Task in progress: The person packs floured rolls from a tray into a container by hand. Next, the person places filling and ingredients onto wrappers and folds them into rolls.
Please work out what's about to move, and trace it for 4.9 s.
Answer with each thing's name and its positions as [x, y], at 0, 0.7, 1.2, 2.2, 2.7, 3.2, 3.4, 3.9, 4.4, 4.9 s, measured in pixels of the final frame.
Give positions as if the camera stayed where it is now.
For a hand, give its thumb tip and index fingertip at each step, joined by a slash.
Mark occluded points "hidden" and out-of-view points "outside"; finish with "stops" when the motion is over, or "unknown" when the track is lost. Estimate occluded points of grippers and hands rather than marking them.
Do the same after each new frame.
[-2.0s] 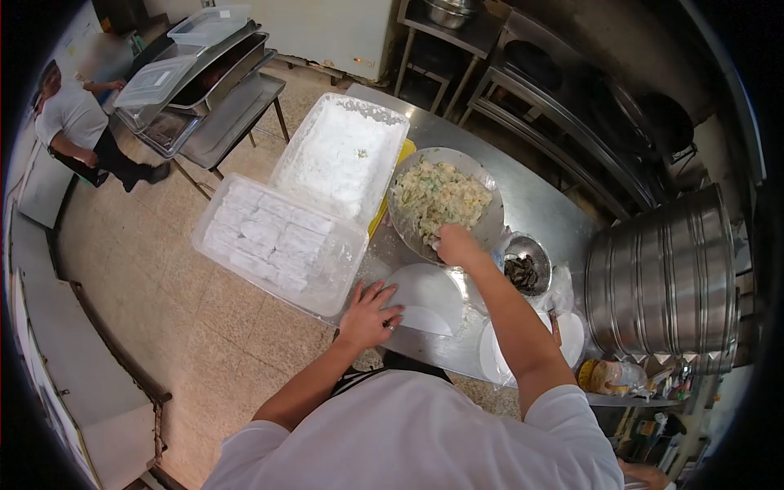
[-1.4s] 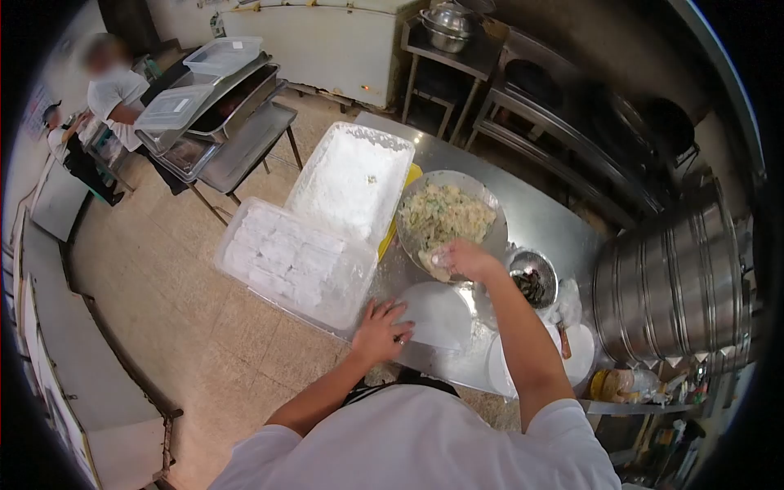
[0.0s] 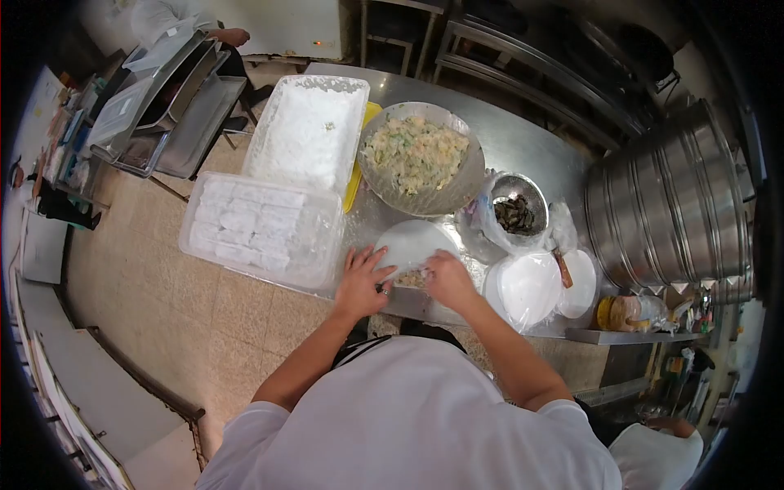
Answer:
dark ingredient slice: hidden hidden hidden hidden [514, 217] [436, 266] [417, 280] stops
left hand: [386, 284]/[394, 270] [385, 282]/[392, 266] [385, 282]/[392, 267] [385, 281]/[392, 266] [385, 281]/[392, 267] [385, 281]/[391, 267] [384, 281]/[391, 267] [384, 283]/[391, 267] [384, 280]/[388, 267] [384, 270]/[379, 250]
right hand: [426, 277]/[423, 271] [448, 269]/[445, 261] [518, 211]/[517, 205] [508, 220]/[507, 215] [520, 211]/[511, 208] [448, 268]/[442, 264] [426, 282]/[425, 273] [425, 274]/[425, 269] [432, 237]/[447, 206] [435, 212]/[441, 222]

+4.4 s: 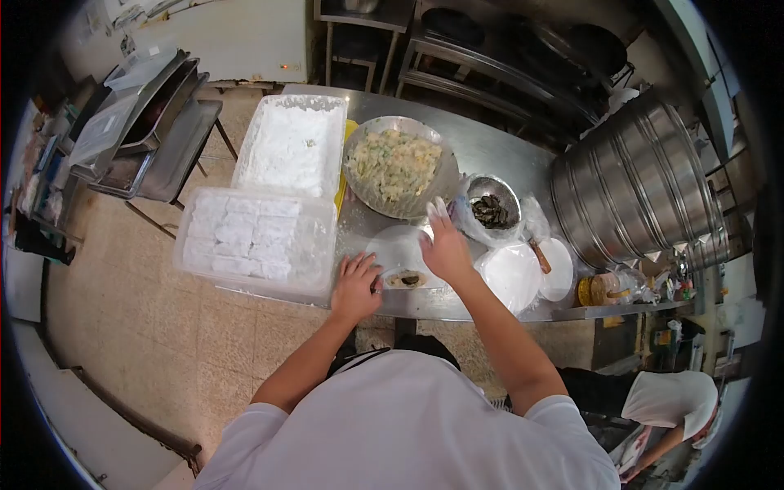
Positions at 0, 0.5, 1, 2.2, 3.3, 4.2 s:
round translucent wrapper: [402, 256] [397, 256] [405, 256] [410, 256] [405, 265] [406, 280]
left hand: [378, 283]/[380, 270] [377, 273]/[370, 255] [379, 264]/[369, 263] [412, 295]/[412, 280] [402, 317]/[406, 278] [408, 295]/[407, 292]
right hand: [421, 235]/[432, 206] [420, 213]/[424, 224] [443, 275]/[449, 271] [427, 287]/[427, 280] [428, 302]/[423, 277] [422, 301]/[423, 290]

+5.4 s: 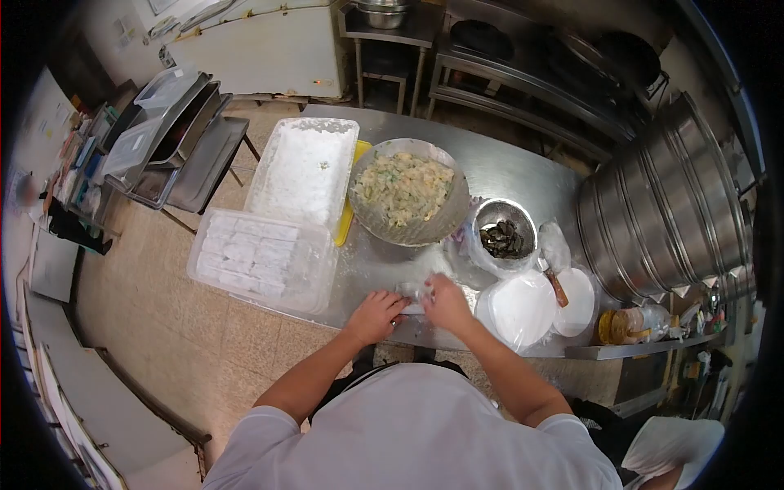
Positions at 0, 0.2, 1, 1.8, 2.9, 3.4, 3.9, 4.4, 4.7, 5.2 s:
round translucent wrapper: [412, 301] [410, 300] [411, 302] [407, 292] [315, 215] [315, 215] hidden hidden hidden hidden
round translucent wrapper: hidden hidden hidden hidden hidden hidden hidden hidden [506, 311] [428, 295]
left hand: [402, 320]/[410, 300] [402, 319]/[409, 300] [403, 318]/[408, 301] [402, 297]/[404, 282] [380, 301]/[372, 284] [381, 303]/[374, 286] [389, 310]/[386, 291] [398, 315]/[398, 296] [395, 321]/[393, 301] [388, 313]/[401, 302]
right hand: [422, 296]/[426, 283] [418, 263]/[428, 235] [438, 302]/[416, 286] [415, 301]/[416, 285] [321, 215]/[315, 213] [315, 215]/[312, 211] [441, 316]/[439, 310] [478, 334]/[482, 328] [473, 329]/[477, 324] [414, 334]/[414, 315]

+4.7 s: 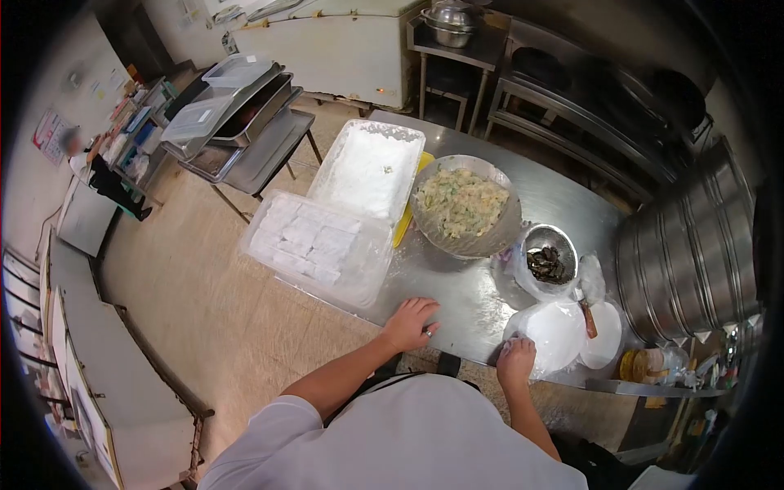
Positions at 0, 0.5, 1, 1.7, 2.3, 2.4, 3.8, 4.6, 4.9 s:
round translucent wrapper: [539, 333] [472, 306] [448, 298] [449, 292] stops
portion of vegetable filling: hidden hidden hidden hidden hidden hidden [438, 233] [440, 286] [434, 310]
left hand: [436, 326]/[437, 307] [431, 317]/[445, 309] [418, 329]/[424, 321] [423, 315]/[428, 309] [428, 313]/[430, 302] [428, 314]/[429, 303] [426, 313]/[427, 303] [420, 314]/[424, 302] [418, 314]/[423, 300]
right hand: [506, 347]/[511, 342] [453, 341]/[456, 323] [463, 337]/[464, 330] [459, 346]/[471, 323] [470, 232]/[474, 221] [461, 231]/[463, 226] [442, 238]/[442, 236] [443, 294]/[439, 289] [441, 319]/[438, 302]

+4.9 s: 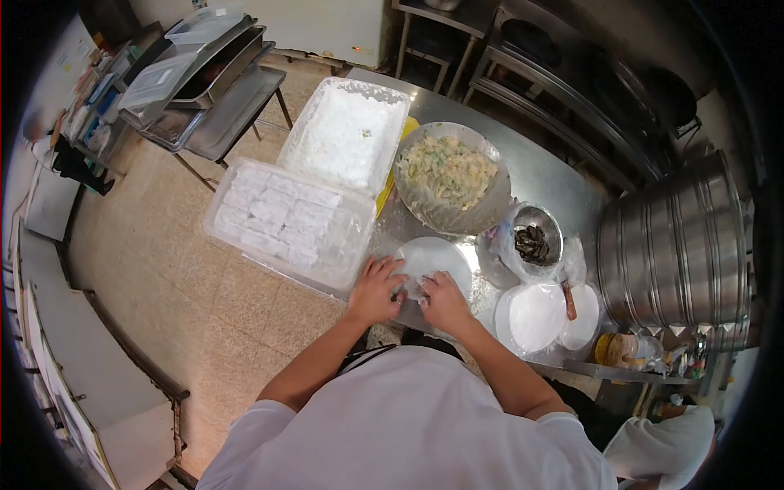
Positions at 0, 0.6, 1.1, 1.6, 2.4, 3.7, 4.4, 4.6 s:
right hand: [424, 301]/[421, 282] [435, 303]/[437, 286] [437, 304]/[436, 285] [461, 182]/[465, 171] [451, 252]/[445, 253] [433, 297]/[435, 289] [459, 263]/[474, 241] [466, 252]/[477, 248]

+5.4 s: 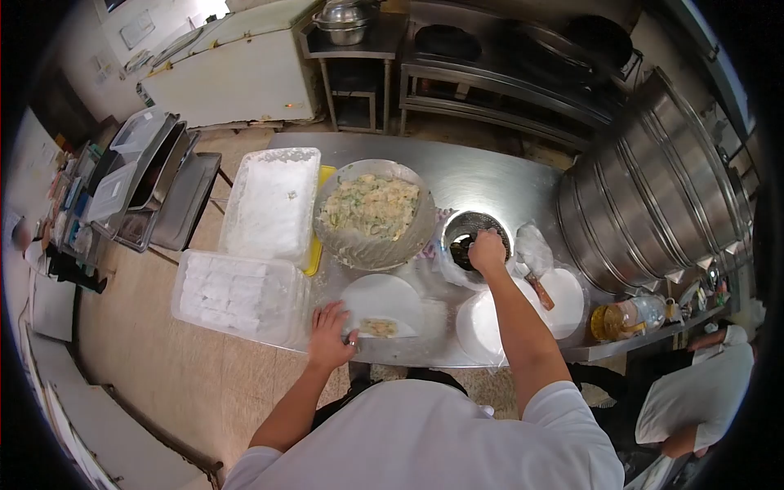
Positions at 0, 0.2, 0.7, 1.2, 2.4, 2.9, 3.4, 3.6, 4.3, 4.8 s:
round translucent wrapper: [382, 306] [382, 306] [382, 306] [382, 306] [374, 301] [376, 306] [374, 309] [377, 325] stops
left hand: [353, 334]/[348, 315] [353, 334]/[347, 314] [351, 333]/[347, 314] [349, 329]/[344, 310] [369, 337]/[369, 328] [371, 343]/[368, 321] [370, 353]/[372, 320] [369, 367]/[373, 333] [375, 343]/[375, 342] [372, 343]/[374, 334]
right hand: [475, 244]/[480, 238] [474, 243]/[476, 241] [390, 320]/[389, 313] [386, 327]/[384, 322] [388, 335]/[392, 330] [381, 336]/[380, 330] [382, 344]/[381, 323] [396, 363]/[391, 336] [390, 350]/[391, 343] [390, 347]/[390, 337]

